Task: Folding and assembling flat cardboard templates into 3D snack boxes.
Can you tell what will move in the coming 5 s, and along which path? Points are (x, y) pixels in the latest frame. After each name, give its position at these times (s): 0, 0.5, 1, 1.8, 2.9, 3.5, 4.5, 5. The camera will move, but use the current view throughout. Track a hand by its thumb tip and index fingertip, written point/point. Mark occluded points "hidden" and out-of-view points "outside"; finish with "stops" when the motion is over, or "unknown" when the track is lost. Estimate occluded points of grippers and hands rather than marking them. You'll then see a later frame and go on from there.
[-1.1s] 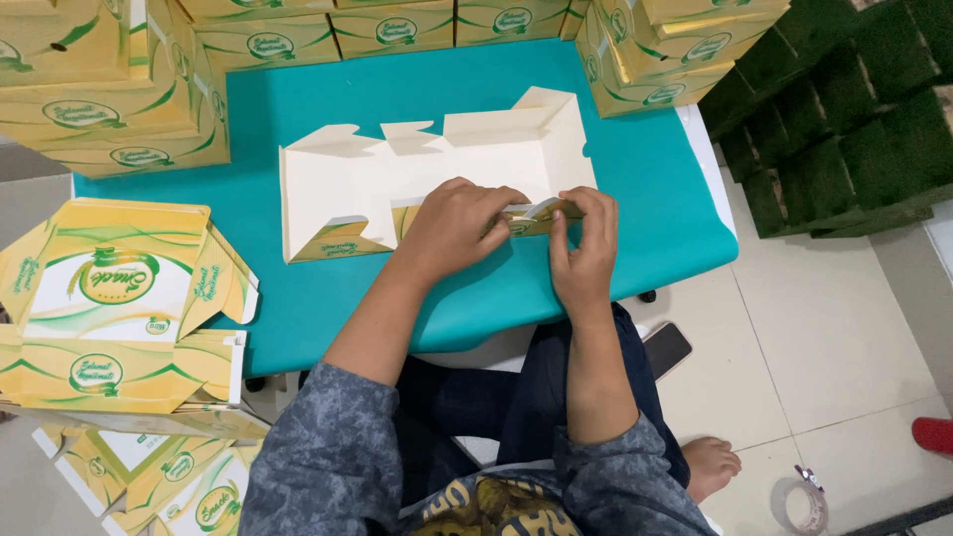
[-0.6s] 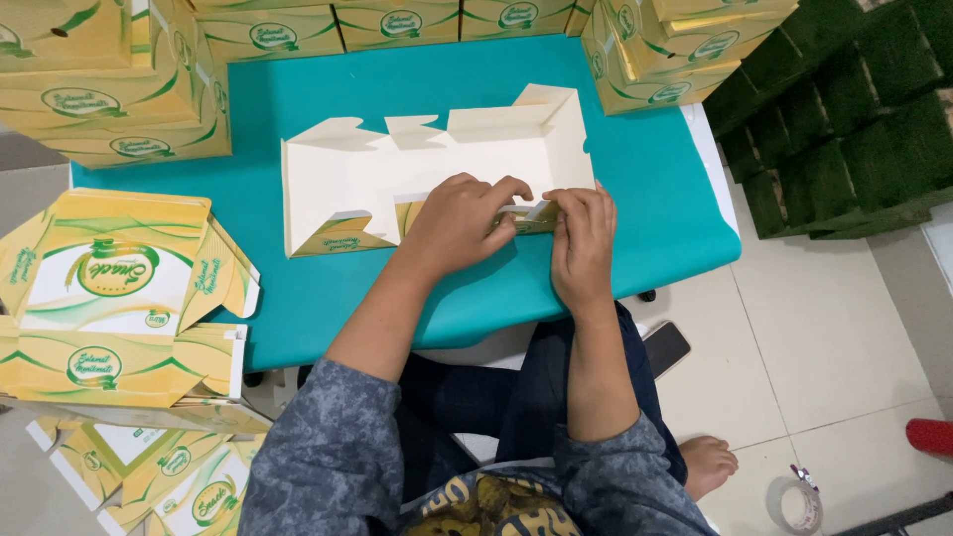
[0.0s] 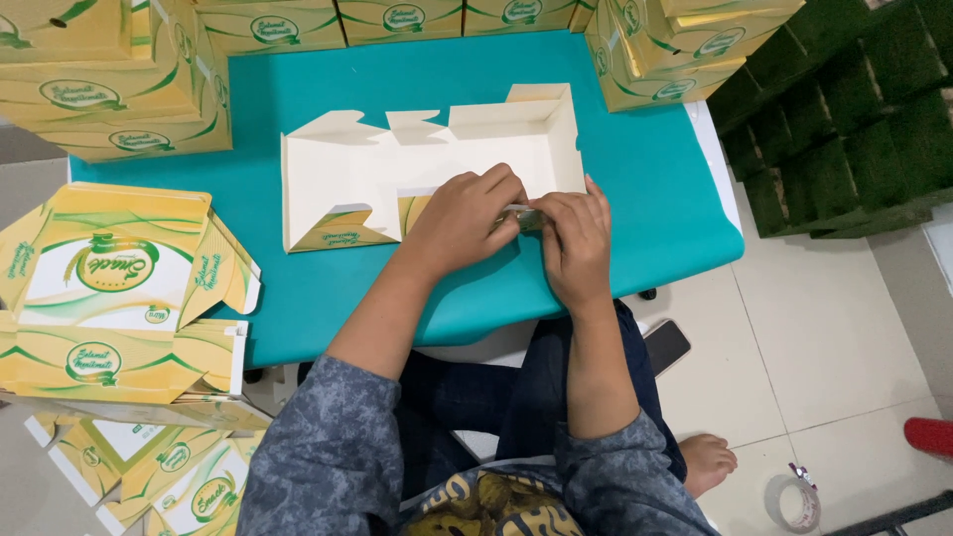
yellow cardboard snack box: (465, 161) (475, 146) (465, 170) (481, 157) (518, 161) (463, 152) (469, 125) (471, 124)
left hand: (518, 211)/(517, 205) (524, 206)/(515, 190) (416, 237)/(402, 203) (494, 210)/(503, 208) (493, 224)/(491, 217) (443, 155)/(410, 138) (461, 203)/(464, 165) (463, 200)/(462, 190)
right hand: (546, 209)/(530, 200) (540, 206)/(524, 190) (542, 207)/(521, 188) (543, 210)/(521, 194) (566, 221)/(577, 172) (559, 230)/(534, 216) (538, 178)/(588, 134) (606, 177)/(624, 164)

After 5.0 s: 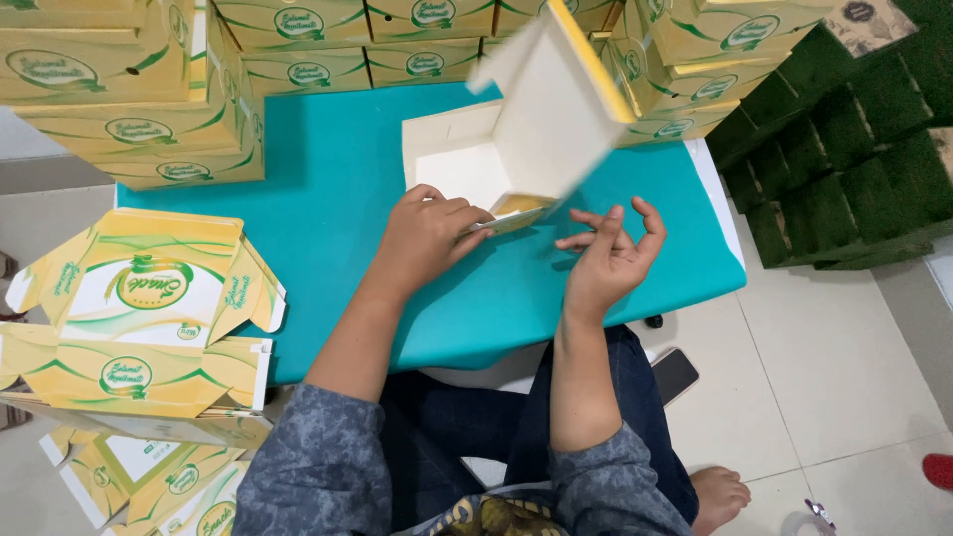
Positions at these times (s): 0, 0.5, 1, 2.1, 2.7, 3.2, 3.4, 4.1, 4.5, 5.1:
left hand: (485, 230)/(484, 221) (484, 229)/(496, 168) (488, 237)/(505, 189) (485, 233)/(474, 229) (471, 229)/(469, 224) (465, 222)/(457, 216) (469, 225)/(467, 207) (479, 221)/(474, 221) (485, 213)/(474, 224) (488, 228)/(484, 228)
right hand: (623, 211)/(640, 198) (542, 226)/(547, 229) (552, 216)/(542, 181) (525, 216)/(508, 201) (517, 228)/(495, 212) stops

